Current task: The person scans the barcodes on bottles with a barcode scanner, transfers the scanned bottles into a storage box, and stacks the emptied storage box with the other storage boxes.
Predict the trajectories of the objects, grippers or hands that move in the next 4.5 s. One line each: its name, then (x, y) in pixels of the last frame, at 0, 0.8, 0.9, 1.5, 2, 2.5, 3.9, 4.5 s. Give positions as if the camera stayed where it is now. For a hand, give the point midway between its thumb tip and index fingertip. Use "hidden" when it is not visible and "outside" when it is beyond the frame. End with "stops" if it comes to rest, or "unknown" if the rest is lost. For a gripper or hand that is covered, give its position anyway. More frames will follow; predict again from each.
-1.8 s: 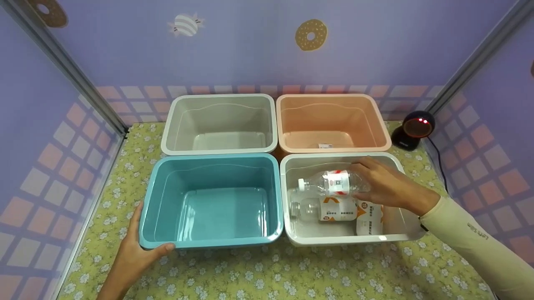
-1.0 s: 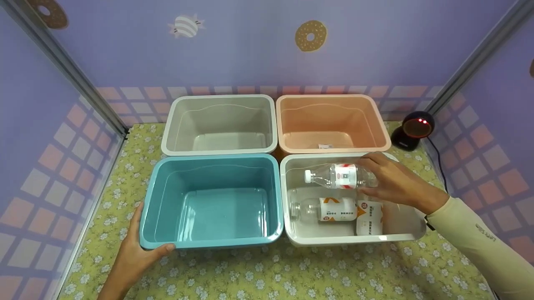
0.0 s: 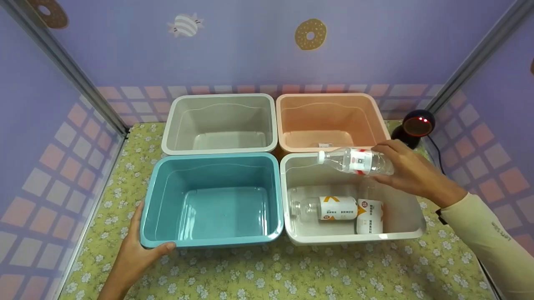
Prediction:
clear water bottle with red and white label: (357, 162) (366, 156) (367, 156) (376, 153) (384, 149) (393, 147) (409, 147) (417, 148)
right hand: (368, 161) (376, 156) (376, 156) (384, 154) (394, 153) (401, 151) (416, 153) (423, 156)

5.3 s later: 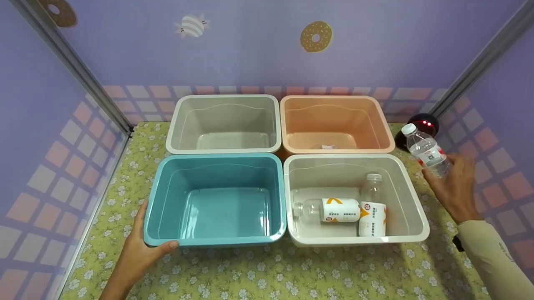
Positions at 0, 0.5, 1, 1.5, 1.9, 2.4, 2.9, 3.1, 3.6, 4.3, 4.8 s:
clear water bottle with red and white label: (427, 152) (431, 152) (432, 152) (434, 150) (435, 149) (432, 146) (427, 143) (424, 142) (417, 141) (405, 137) (396, 134)
right hand: (431, 161) (434, 162) (433, 163) (435, 160) (436, 158) (434, 154) (430, 152) (428, 151) (420, 147) (411, 142) (402, 140)

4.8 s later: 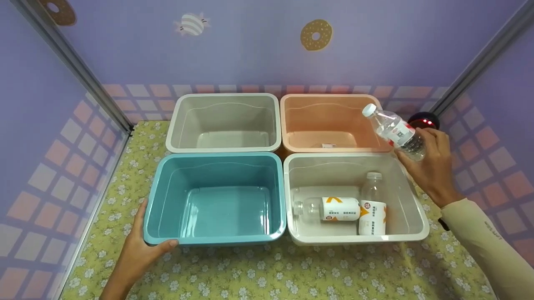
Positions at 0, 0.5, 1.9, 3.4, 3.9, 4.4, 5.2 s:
clear water bottle with red and white label: (396, 133) (382, 130) (359, 128) (338, 131) (334, 134) (331, 134) (326, 140)
right hand: (403, 138) (389, 133) (370, 131) (346, 129) (342, 133) stops

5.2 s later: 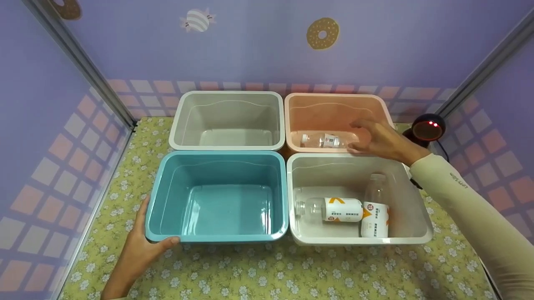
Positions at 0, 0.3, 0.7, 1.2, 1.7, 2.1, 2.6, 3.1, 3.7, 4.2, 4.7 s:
right hand: (346, 134) (346, 138) (344, 143) (338, 156) (337, 165) (332, 173) (329, 184) (325, 192) (322, 199) (322, 203) (324, 206)

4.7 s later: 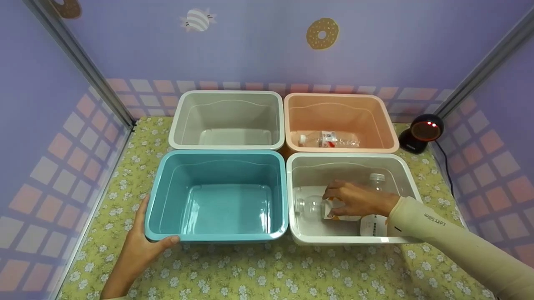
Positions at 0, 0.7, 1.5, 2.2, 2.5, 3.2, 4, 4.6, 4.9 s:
clear bottle with white and orange label: (329, 208) (330, 206) (330, 208) (335, 195) (337, 190) (342, 182) (349, 178) (354, 174) (357, 172)
right hand: (323, 205) (321, 203) (322, 206) (330, 190) (333, 186) (337, 179) (344, 174) (350, 171) (353, 170)

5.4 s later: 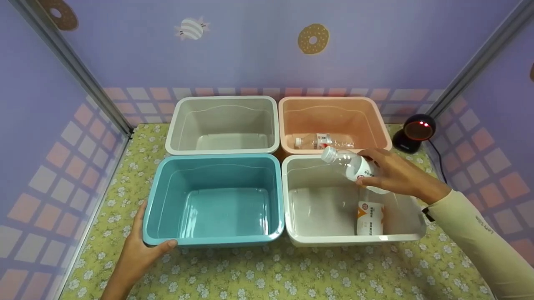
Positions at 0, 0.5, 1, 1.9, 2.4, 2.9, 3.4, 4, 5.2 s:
clear bottle with white and orange label: (357, 168) (363, 164) (370, 157) (383, 148) (392, 146) (397, 143) (400, 143) (403, 144) (411, 146)
right hand: (352, 167) (360, 160) (366, 155) (381, 147) (390, 144) (395, 142) (398, 142) (402, 143) (410, 147)

